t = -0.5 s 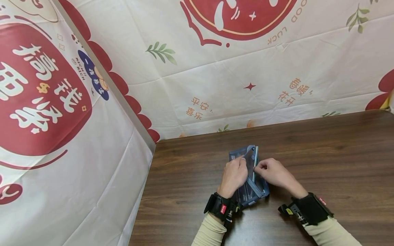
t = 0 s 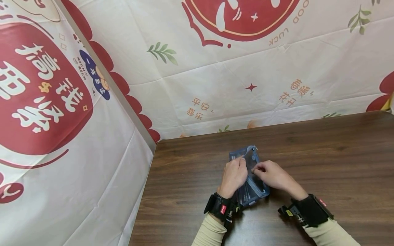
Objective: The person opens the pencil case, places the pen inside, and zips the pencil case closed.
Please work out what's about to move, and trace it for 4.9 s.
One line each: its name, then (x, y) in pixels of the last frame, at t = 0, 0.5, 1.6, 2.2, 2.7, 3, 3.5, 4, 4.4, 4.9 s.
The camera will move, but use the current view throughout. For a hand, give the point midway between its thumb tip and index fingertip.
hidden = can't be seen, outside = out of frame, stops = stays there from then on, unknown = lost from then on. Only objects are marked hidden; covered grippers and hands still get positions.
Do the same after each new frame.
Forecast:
blue mesh pencil case: (250, 176) (249, 176) (248, 176) (246, 178) (245, 173) (247, 171) (246, 168) (249, 168) (252, 164) (256, 163)
left hand: (251, 156) (249, 155) (246, 154) (247, 160) (245, 153) (235, 152) (227, 153) (227, 151) (229, 155) (232, 162)
right hand: (259, 172) (268, 176) (269, 191) (271, 189) (275, 179) (276, 176) (279, 175) (286, 172) (293, 164) (291, 159)

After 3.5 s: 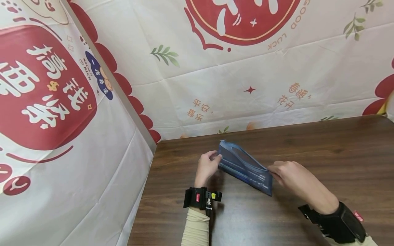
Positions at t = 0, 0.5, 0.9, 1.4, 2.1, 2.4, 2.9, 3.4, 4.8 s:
blue mesh pencil case: (244, 168) (247, 167) (251, 164) (254, 163) stops
left hand: (226, 153) (227, 151) (229, 155) (231, 162) stops
right hand: (276, 175) (284, 172) (290, 164) (288, 159) (232, 159) (229, 156) (224, 157) (230, 154) (247, 155)

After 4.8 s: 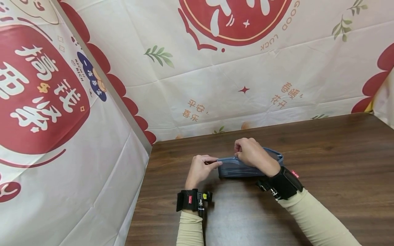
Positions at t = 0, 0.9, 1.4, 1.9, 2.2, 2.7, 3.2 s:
right hand: (242, 155) (256, 152) (264, 151) (277, 150) (284, 150) (288, 150) unknown

